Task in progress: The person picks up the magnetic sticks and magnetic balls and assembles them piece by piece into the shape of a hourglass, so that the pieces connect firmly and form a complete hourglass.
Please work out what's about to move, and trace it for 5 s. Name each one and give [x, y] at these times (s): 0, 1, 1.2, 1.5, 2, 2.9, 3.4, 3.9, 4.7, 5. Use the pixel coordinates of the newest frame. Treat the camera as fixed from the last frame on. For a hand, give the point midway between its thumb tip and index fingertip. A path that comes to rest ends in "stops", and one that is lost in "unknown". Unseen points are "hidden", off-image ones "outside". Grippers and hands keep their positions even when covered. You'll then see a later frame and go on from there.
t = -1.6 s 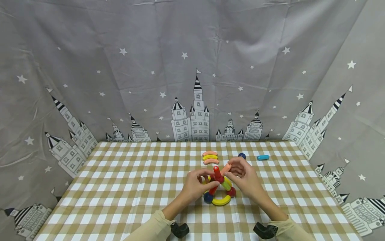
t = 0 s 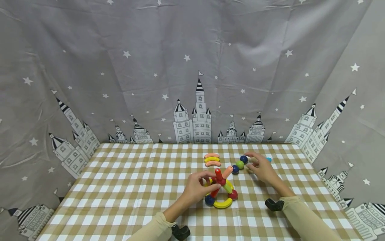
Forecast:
dark blue magnetic ball: [244, 159] [244, 159] [244, 159] [246, 159] [249, 157] [240, 161] [234, 163] stops
right hand: [239, 158] [237, 158] [237, 158] [239, 159] [241, 156] [232, 161] [227, 163] [226, 164] [226, 164] [221, 171]

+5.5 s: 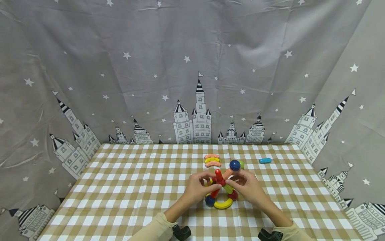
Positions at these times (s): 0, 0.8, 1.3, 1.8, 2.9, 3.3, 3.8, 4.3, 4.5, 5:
magnetic stick-and-ball structure with yellow ring base: [221, 192] [234, 196] [245, 199] stops
dark blue magnetic ball: [235, 165] [250, 172] [264, 176] [268, 177] stops
dark blue magnetic ball: [235, 170] [235, 170] [235, 170] [235, 170] [235, 170] [235, 170] [235, 172] [235, 167] [238, 167] [245, 174]
left hand: [212, 180] [226, 185] [237, 188] [237, 186] [228, 168] [229, 169] [229, 172] [229, 168] [231, 168] [238, 175]
right hand: [218, 176] [230, 182] [240, 184] stops

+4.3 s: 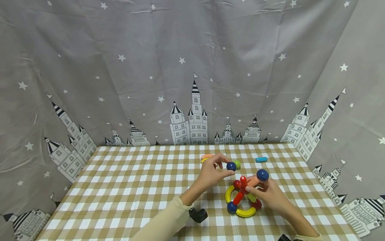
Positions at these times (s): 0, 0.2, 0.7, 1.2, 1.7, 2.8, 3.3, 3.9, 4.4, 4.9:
dark blue magnetic ball: [231, 167] [234, 167] [241, 173] stops
curved peach magnetic stick: [208, 164] [208, 164] [208, 164] [208, 164] [208, 164] [208, 164] [208, 164] [211, 164] [212, 165] [215, 169]
left hand: [225, 167] [228, 168] [234, 174] [234, 174] [235, 173] [232, 171] [209, 161] [202, 163] [202, 164] [206, 169]

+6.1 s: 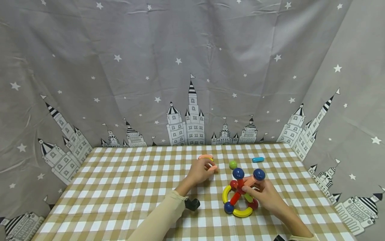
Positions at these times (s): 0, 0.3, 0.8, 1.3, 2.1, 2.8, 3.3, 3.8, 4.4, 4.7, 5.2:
dark blue magnetic ball: [259, 175] [259, 175] [259, 175] [259, 175] [259, 175] [259, 175] [260, 176] [259, 173] [252, 165] [249, 164] [248, 163]
dark blue magnetic ball: [238, 173] [238, 173] [238, 173] [238, 173] [238, 173] [238, 173] [238, 173] [236, 176] [234, 181] stops
curved peach magnetic stick: [212, 169] [215, 165] [220, 161] [227, 158] [233, 161] [235, 162] [234, 162] [233, 162] [232, 167] [234, 167] [236, 168]
left hand: [209, 167] [212, 163] [218, 158] [223, 156] [230, 157] [228, 159] [227, 158] [227, 158] [226, 164] [228, 164] [230, 164]
right hand: [235, 184] [235, 184] [235, 184] [234, 183] [234, 184] [235, 185] [236, 183] [240, 179] [239, 174] stops

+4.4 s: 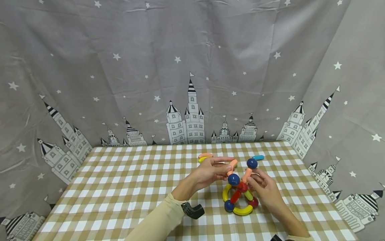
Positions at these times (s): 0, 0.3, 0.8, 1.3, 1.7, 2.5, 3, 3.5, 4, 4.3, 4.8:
dark blue magnetic ball: [252, 163] [249, 162] [247, 162] [244, 161] [242, 161] [234, 162] [230, 163] [227, 165] stops
dark blue magnetic ball: [233, 179] [235, 180] [235, 179] [234, 179] [233, 180] [229, 184] [227, 187] [228, 188] stops
curved peach magnetic stick: [232, 166] [234, 166] [236, 166] [234, 166] [233, 166] [226, 170] [224, 173] [223, 174] stops
left hand: [226, 163] [228, 162] [229, 162] [227, 163] [225, 164] [218, 168] [216, 170] [215, 172] stops
right hand: [239, 172] [238, 172] [237, 171] [236, 173] [236, 178] [235, 185] [237, 183] [251, 163] [252, 155] [249, 156] [249, 157]

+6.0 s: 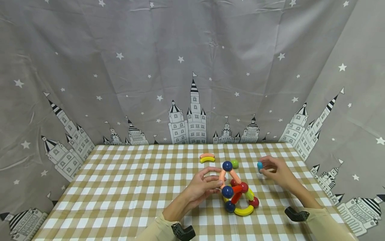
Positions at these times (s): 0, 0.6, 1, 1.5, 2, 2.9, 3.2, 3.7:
short light blue magnetic stick: [260, 167] [252, 175] [247, 178] stops
right hand: [251, 165] [245, 172] [240, 177] [239, 178] [240, 177] [232, 158] [226, 159] [226, 163]

